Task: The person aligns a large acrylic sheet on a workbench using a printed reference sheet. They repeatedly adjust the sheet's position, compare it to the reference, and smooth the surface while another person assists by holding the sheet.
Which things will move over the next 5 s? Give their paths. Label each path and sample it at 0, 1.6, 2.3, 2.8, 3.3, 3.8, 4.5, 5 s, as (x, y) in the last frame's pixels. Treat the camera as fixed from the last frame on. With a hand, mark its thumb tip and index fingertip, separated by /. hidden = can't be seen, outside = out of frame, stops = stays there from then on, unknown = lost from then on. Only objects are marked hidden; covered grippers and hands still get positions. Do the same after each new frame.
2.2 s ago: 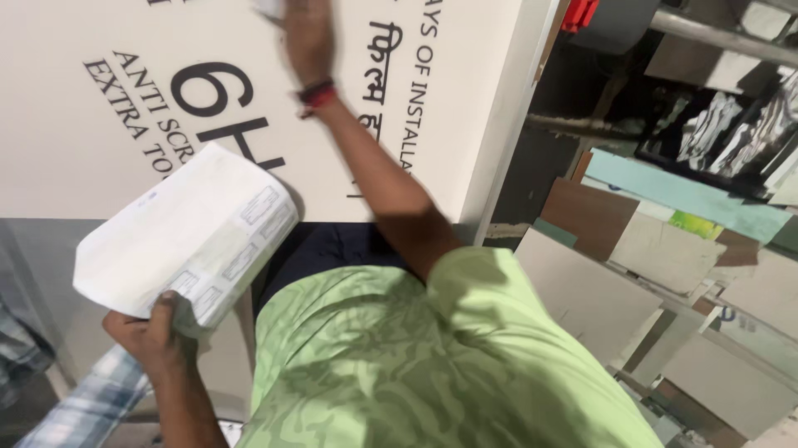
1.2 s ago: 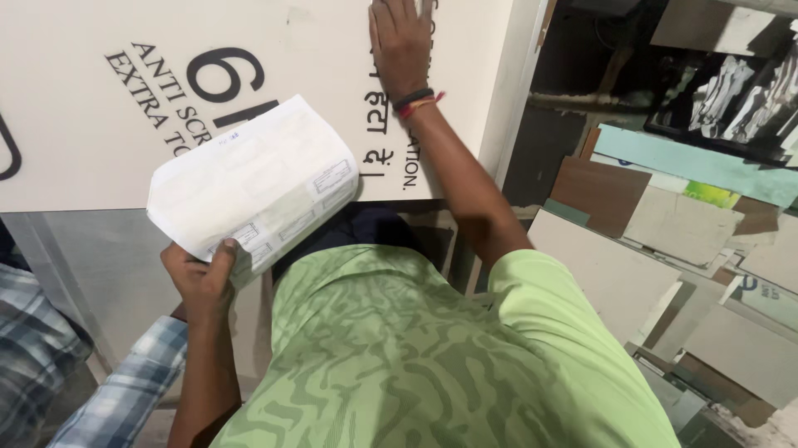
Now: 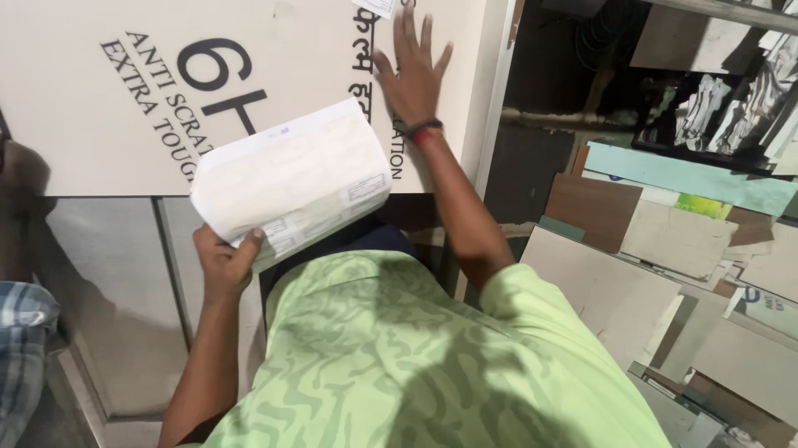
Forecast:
white sheet of printed labels: (291, 183) outside outside outside (505, 58) (383, 15) (346, 32) (343, 40)
right hand: (367, 51)/(391, 14) (673, 10)/outside outside outside (568, 63)/(572, 37) (481, 40)/outside (443, 35)/outside (437, 37)/outside

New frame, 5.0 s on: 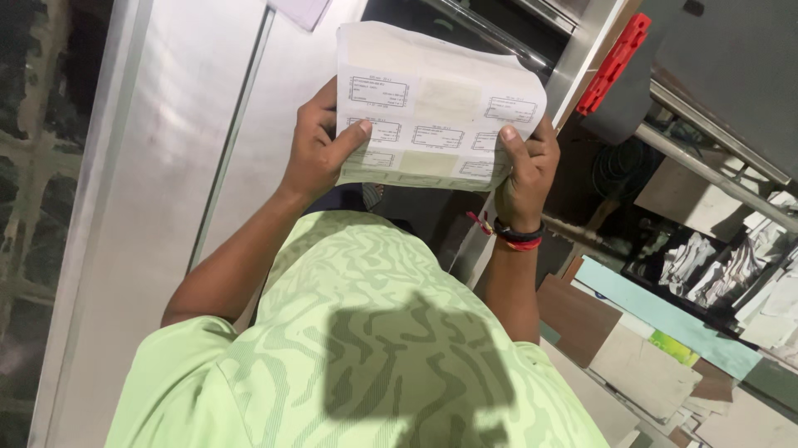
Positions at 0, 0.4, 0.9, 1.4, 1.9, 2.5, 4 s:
white sheet of printed labels: (436, 108) (417, 114) (422, 110) (446, 85) (416, 117) (414, 139) (417, 151)
left hand: (368, 128)/(374, 86) (349, 131)/(354, 102) (348, 133)/(332, 61) (382, 104)/(390, 87) (383, 112)/(394, 95) (385, 133)/(398, 116) (397, 165)/(400, 152)
right hand: (507, 130)/(512, 99) (489, 154)/(504, 118) (482, 152)/(501, 111) (502, 117)/(519, 79) (496, 125)/(509, 98) (478, 139)/(474, 127) (396, 160)/(414, 135)

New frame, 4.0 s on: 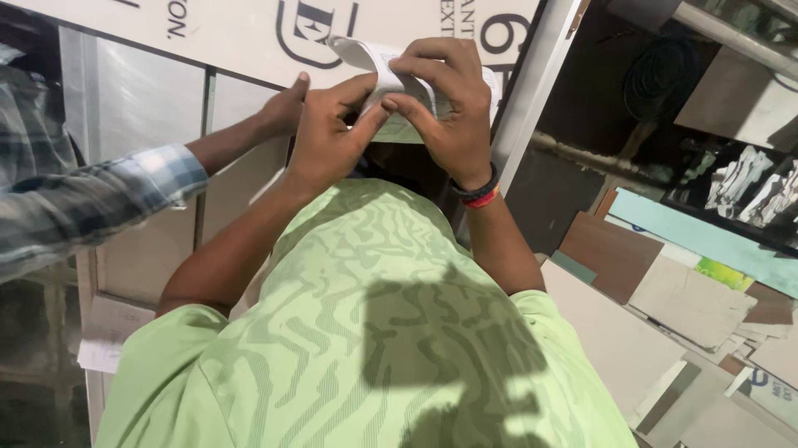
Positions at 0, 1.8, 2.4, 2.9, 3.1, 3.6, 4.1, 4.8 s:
white sheet of printed labels: (405, 85) (190, 34) (182, 39) (241, 6) outside (321, 6) (287, 40) (353, 5)
large cream printed acrylic panel: (281, 31) (281, 31) (281, 31) (373, 76) (395, 80) (330, 2) (330, 19) outside
left hand: (387, 106)/(388, 91) (137, 47)/(137, 65) (118, 64)/(121, 72) (194, 11)/(190, 19) (211, 3)/(208, 5) (272, 6)/outside (243, 45)/(235, 30) (304, 8)/outside

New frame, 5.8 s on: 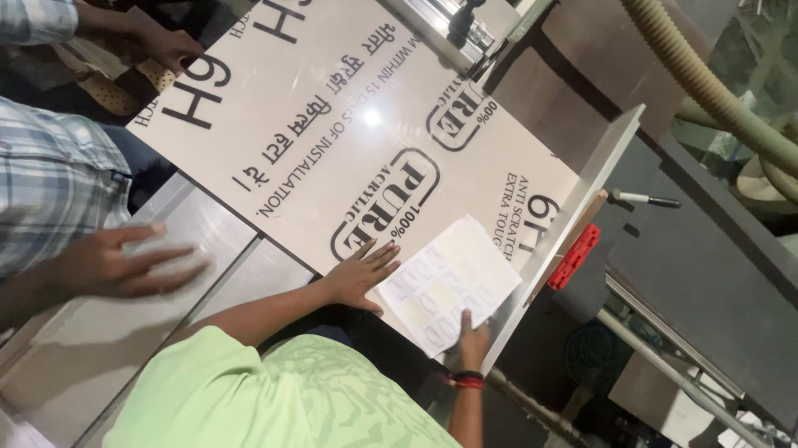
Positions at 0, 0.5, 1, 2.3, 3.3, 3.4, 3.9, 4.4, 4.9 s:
white sheet of printed labels: (449, 285) (446, 287) (447, 295) (485, 324) (484, 327) (484, 327) (485, 326) (491, 335) (490, 340)
large cream printed acrylic panel: (355, 143) (353, 145) (358, 158) (366, 171) (366, 182) stops
left hand: (382, 315)/(398, 260) (389, 323)/(402, 259) (393, 324)/(405, 257) (401, 336)/(425, 277) (400, 336)/(424, 277) (400, 336)/(424, 277) (400, 337)/(424, 279) (400, 338)/(425, 278) (403, 346)/(428, 282)
right hand: (468, 306)/(471, 315) (463, 310)/(467, 303) (482, 314)/(487, 304) (495, 358)/(497, 355) (494, 358)/(496, 355) (494, 358)/(496, 355) (493, 358)/(495, 354) (501, 367)/(501, 364) (504, 373)/(511, 368)

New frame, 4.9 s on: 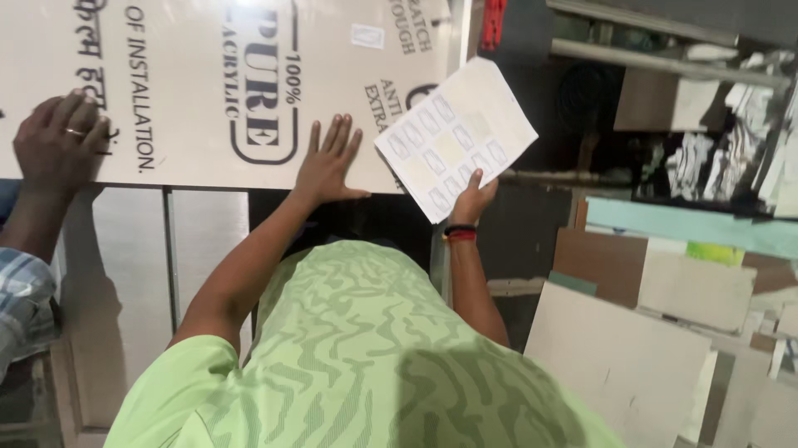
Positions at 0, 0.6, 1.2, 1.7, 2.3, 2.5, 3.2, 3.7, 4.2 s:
white sheet of printed labels: (455, 139) (453, 158) (495, 152) (463, 147) (468, 142) stops
right hand: (482, 161)/(488, 152) (486, 175)/(481, 172) (529, 164)/(531, 156) (490, 155)/(498, 165) (474, 164)/(479, 163) (474, 167)/(478, 166) (480, 172)/(486, 166) stops

